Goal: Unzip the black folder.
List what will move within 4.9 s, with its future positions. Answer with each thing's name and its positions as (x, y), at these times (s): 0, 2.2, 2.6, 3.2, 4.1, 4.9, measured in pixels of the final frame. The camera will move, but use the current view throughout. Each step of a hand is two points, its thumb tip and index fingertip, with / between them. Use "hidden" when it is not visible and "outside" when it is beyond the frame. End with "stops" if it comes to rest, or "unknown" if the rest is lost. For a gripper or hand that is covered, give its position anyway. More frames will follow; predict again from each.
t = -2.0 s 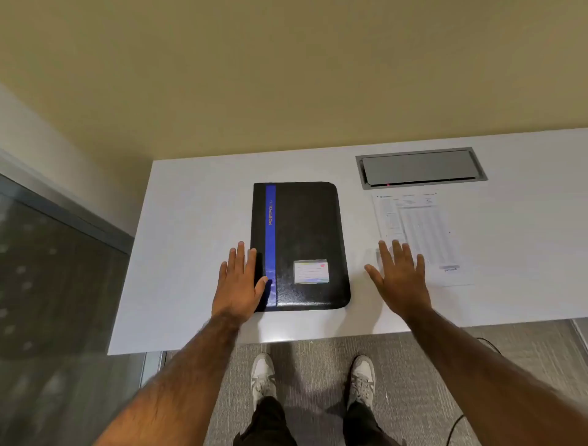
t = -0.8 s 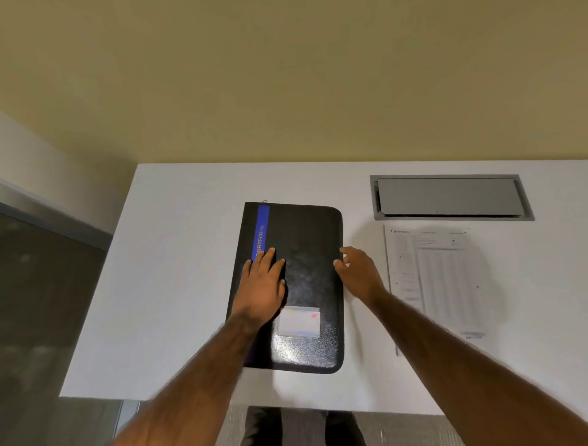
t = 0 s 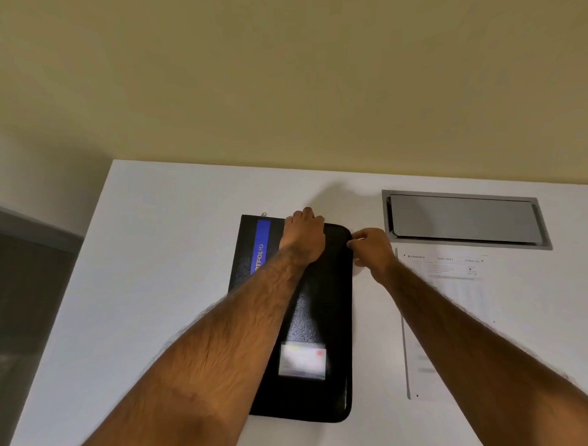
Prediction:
black zip folder with blue stripe: (292, 313) (288, 319) (290, 321) (288, 325) (285, 321) (288, 316)
left hand: (318, 232)/(318, 223) (274, 210)/(271, 203) (324, 217)/(324, 211) (344, 234)/(338, 234) (321, 224)/(326, 225) (322, 212)/(323, 212)

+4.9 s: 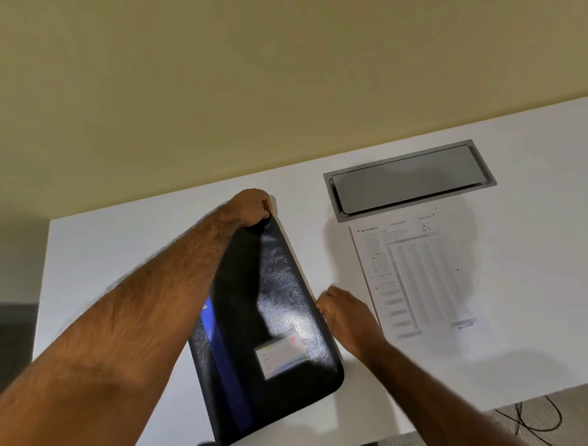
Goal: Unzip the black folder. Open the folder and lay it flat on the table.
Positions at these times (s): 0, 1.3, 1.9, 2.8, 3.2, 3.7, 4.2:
black zip folder with blue stripe: (256, 325) (253, 308) (250, 304) (250, 302) (249, 299) (237, 311) (231, 327)
left hand: (265, 213)/(268, 212) (324, 329)/(330, 329) (323, 316)/(327, 322) (320, 306)/(327, 310) (317, 309)/(325, 308) (298, 326)/(305, 322) (247, 389)/(241, 362)
right hand: (326, 311)/(320, 312) (354, 347)/(349, 353) (348, 374)/(342, 370) (274, 437)/(266, 433) outside (311, 390)/(312, 385) (325, 338)/(326, 320)

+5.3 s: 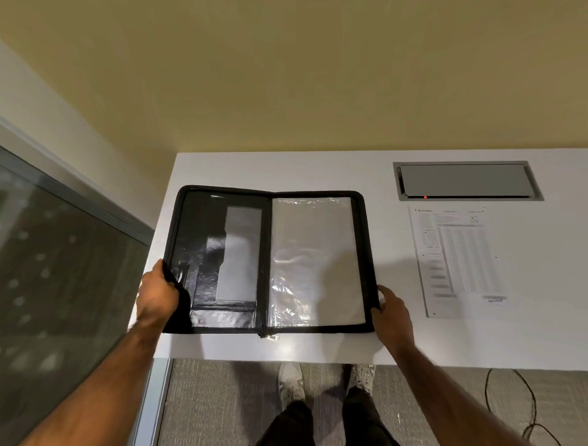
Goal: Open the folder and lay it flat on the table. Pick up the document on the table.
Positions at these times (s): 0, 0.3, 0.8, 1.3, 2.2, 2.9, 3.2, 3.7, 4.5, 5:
white printed paper document: (461, 259) (461, 259) (461, 259) (461, 259) (461, 259) (468, 258) (471, 252) (498, 224) (509, 216) (504, 220)
left hand: (172, 285)/(166, 266) (216, 285)/(188, 276) (227, 295)/(202, 284) (314, 280)/(301, 258) (441, 289)/(435, 249) (443, 288)/(436, 248) (460, 273)/(432, 233) (487, 215)/(478, 203) (504, 209)/(493, 194) (495, 218)/(484, 204)
right hand: (376, 310)/(378, 286) (374, 317)/(375, 287) (369, 317)/(370, 287) (436, 297)/(427, 270) (473, 242)/(479, 209) (493, 234)/(493, 226) (496, 248)/(494, 235) (535, 227)/(526, 213) (532, 231)/(544, 214) (538, 232)/(542, 214)

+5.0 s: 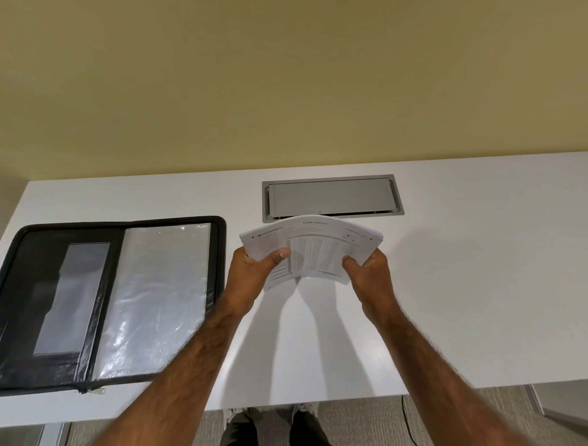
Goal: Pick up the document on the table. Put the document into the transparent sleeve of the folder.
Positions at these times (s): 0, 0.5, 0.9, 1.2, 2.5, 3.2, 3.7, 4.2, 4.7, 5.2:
white printed paper document: (311, 249) (312, 246) (299, 247) (242, 244) (199, 179) (175, 144) (130, 152) (138, 159) (139, 148) (124, 171)
left hand: (288, 251)/(282, 235) (286, 252)/(281, 236) (268, 243)/(267, 230) (208, 231)/(214, 219) (145, 235)/(152, 236) (150, 234)/(153, 234) (159, 244)/(164, 240) (154, 243)/(159, 238) (152, 239)/(158, 237) (156, 234)/(160, 238)
right hand: (344, 260)/(343, 242) (342, 259)/(338, 243) (327, 249)/(325, 237) (277, 234)/(268, 223) (223, 176)/(216, 168) (200, 142)/(199, 133) (162, 142)/(164, 141) (158, 140)/(159, 142) (161, 132)/(164, 133) (149, 155)/(150, 159)

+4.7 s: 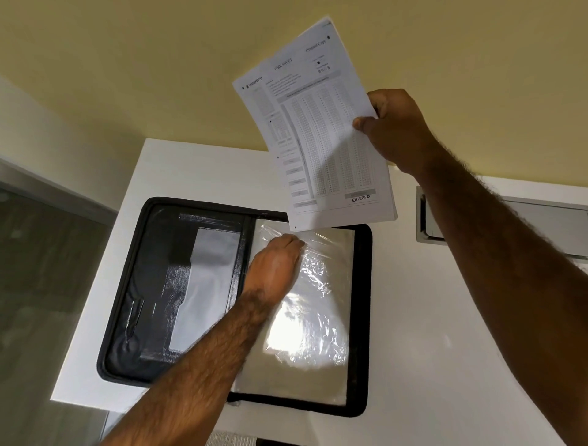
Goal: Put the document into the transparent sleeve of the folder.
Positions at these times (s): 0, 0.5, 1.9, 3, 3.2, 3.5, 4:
white printed paper document: (319, 135) (291, 161) (290, 174) (301, 227) (301, 227) (300, 229) (296, 269)
left hand: (301, 248)/(302, 243) (306, 242)/(304, 244) (344, 232)/(341, 236) (344, 226)/(345, 233) (349, 229)/(345, 235) (347, 230)/(345, 233) (346, 230)/(345, 226)
right hand: (358, 119)/(354, 119) (324, 145)/(328, 151) (323, 161)/(320, 155) (331, 200)/(328, 203) (331, 170)/(329, 166) (335, 171)/(324, 161) (336, 218)/(328, 212)

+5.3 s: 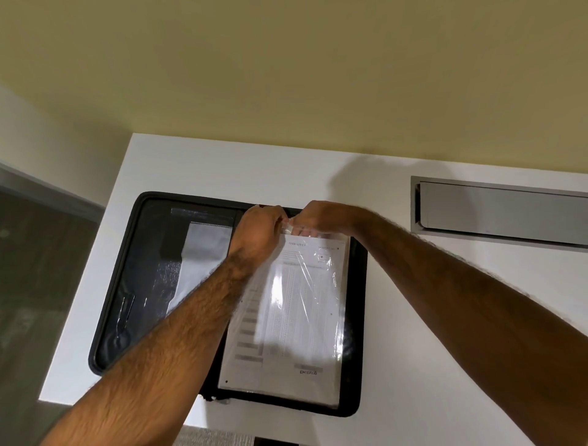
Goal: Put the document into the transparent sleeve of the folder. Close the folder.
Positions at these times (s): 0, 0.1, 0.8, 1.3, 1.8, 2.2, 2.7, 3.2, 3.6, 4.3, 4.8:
black zip folder with blue stripe: (230, 296) (230, 296) (230, 296) (230, 296) (226, 306) (210, 362) (285, 315) (304, 316) (304, 309) (305, 303) (304, 308)
left hand: (274, 221)/(285, 224) (272, 223)/(284, 224) (284, 280)/(265, 248) (175, 288)/(148, 268) (92, 311)/(77, 305) (90, 368)/(82, 323) (325, 427)/(325, 375) (362, 410)/(365, 363) (342, 403)/(342, 365) (206, 420)/(217, 395) (213, 419)/(222, 411)
right hand: (286, 229)/(297, 240) (294, 234)/(303, 239) (328, 273)/(341, 245) (324, 335)/(351, 305) (329, 359)/(351, 324) (329, 359)/(353, 326) (350, 349)/(335, 374) (381, 358)/(351, 359) (365, 353)/(368, 380) (362, 357)/(368, 347) (226, 442)/(246, 427)

